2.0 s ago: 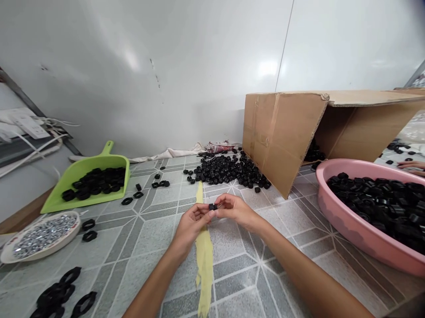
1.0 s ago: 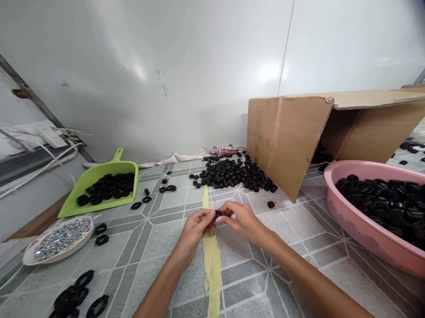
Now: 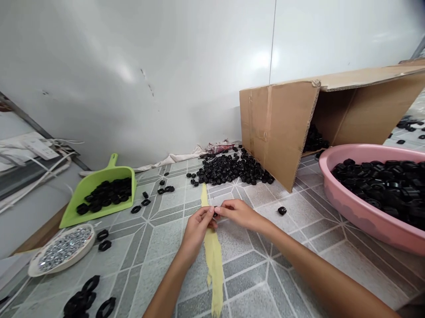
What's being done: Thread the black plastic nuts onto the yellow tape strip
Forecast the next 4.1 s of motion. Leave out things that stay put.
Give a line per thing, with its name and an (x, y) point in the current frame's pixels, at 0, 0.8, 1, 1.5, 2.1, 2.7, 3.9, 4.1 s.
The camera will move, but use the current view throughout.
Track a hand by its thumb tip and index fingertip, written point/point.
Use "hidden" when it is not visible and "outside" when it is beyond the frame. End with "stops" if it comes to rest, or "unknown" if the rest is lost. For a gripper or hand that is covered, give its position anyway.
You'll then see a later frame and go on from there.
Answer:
right hand: (216, 209)/(221, 217) (216, 211)/(219, 207) (216, 209)/(219, 209) (216, 205)/(221, 211) (217, 205)/(222, 212) (218, 205)/(218, 208) stops

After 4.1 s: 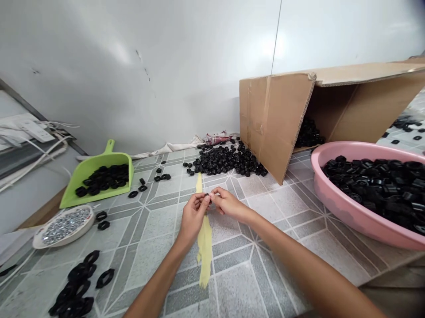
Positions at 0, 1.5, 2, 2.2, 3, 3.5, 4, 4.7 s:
black plastic ring nut: (105, 278) (105, 278) (105, 278) (110, 273) (215, 204) (210, 198) (210, 200) (209, 202)
left hand: (211, 196)/(209, 196) (217, 206)/(219, 210) (200, 201)/(207, 201) (207, 205)/(210, 205) (217, 207)/(219, 202) (211, 200)/(212, 198) (202, 196)/(205, 196) (211, 206)/(212, 197)

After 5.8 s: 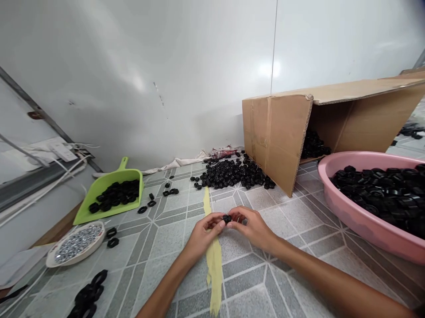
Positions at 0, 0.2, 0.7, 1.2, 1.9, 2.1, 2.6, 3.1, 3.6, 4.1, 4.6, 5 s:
black plastic ring nut: (226, 218) (228, 221) (228, 223) (228, 222) (227, 223) (226, 223) (228, 222) (227, 222) (226, 221) (227, 222) (228, 227) (230, 226)
small black plastic insert: (229, 218) (231, 221) (229, 223) (229, 222) (228, 223) (227, 223) (228, 222) (227, 222) (227, 221) (227, 223) (228, 228) (230, 227)
left hand: (226, 222)/(227, 218) (227, 223)/(228, 220) (228, 227)/(231, 225) (226, 224)/(227, 219) (227, 227)/(228, 222) (226, 225)/(228, 222) (227, 225)/(227, 222) (226, 224)/(227, 221) (226, 224)/(226, 221) (226, 224)/(226, 220) (228, 228)/(230, 225) (231, 233)/(231, 222)
right hand: (229, 224)/(228, 219) (230, 224)/(230, 220) (232, 224)/(232, 227) (230, 227)/(230, 223) (232, 225)/(232, 228) (231, 223)/(231, 226) stops

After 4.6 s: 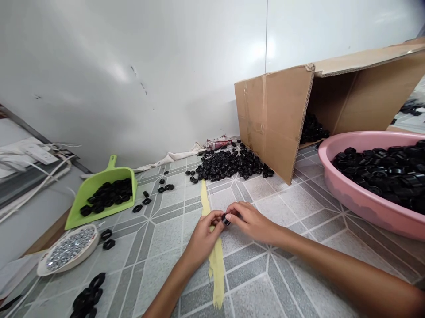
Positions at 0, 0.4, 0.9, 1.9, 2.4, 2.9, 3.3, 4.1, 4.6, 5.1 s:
black plastic ring nut: hidden hidden hidden hidden hidden hidden (100, 263) (216, 218) (219, 216) (221, 215)
small black plastic insert: hidden hidden hidden hidden hidden hidden hidden (250, 177) (227, 210) (224, 214)
left hand: (226, 221)/(228, 217) (230, 225)/(229, 214) (225, 218)/(225, 210) (227, 230)/(227, 219) (237, 233)/(235, 229) (132, 263)/(132, 253) (113, 258)/(115, 258) (211, 214)/(219, 210) (217, 215)/(224, 209) (220, 211)/(227, 213)
right hand: (228, 214)/(227, 218) (230, 213)/(227, 216) (229, 213)/(225, 211) (224, 225)/(224, 219) unknown

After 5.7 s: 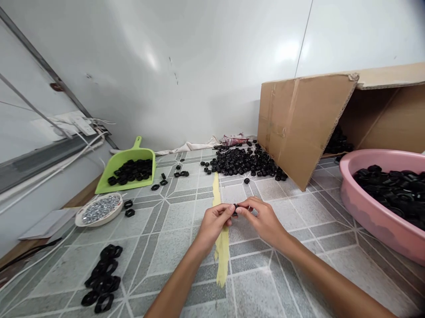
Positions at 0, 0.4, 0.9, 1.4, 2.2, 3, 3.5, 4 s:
black plastic ring nut: (235, 209) (236, 208) (235, 208) (238, 207) (239, 208) (240, 209) (243, 213) (243, 217)
small black plastic insert: (236, 209) (237, 209) (235, 208) (238, 207) (240, 209) (241, 209) (243, 213) (243, 217)
left hand: (236, 205)/(239, 214) (236, 204)/(240, 210) (235, 204)/(239, 209) (239, 206)/(237, 204) (243, 216)/(240, 204) (246, 216)/(240, 209) (249, 221)/(244, 218) (244, 224)/(248, 215)
right hand: (238, 208)/(237, 214) (240, 205)/(240, 209) (239, 205)/(241, 212) (243, 200)/(243, 215) (242, 208)/(244, 215) (244, 201)/(247, 216) (243, 204)/(245, 222) (243, 205)/(242, 224)

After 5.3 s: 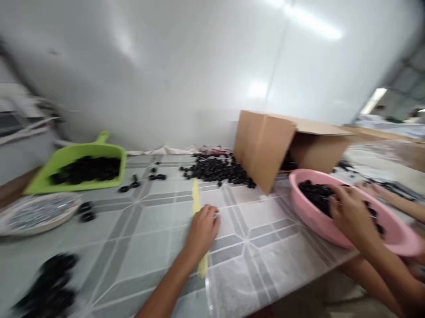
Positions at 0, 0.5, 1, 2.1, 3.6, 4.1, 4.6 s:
black plastic ring nut: hidden hidden (165, 208) (208, 201) (213, 205) (218, 204) (217, 200)
small black plastic insert: hidden hidden hidden (232, 188) (219, 202) stops
left hand: (220, 214)/(223, 213) (208, 207)/(210, 207) (201, 204)/(203, 200) (217, 204)/(208, 201) (216, 207)/(217, 202) (218, 208)/(218, 203) (219, 203)/(219, 200)
right hand: (335, 197)/(330, 187) (105, 287)/(101, 279) (162, 216)/(163, 207) (232, 188)/(231, 186) (221, 206)/(216, 200) (222, 205)/(219, 202) (222, 203)/(218, 199)

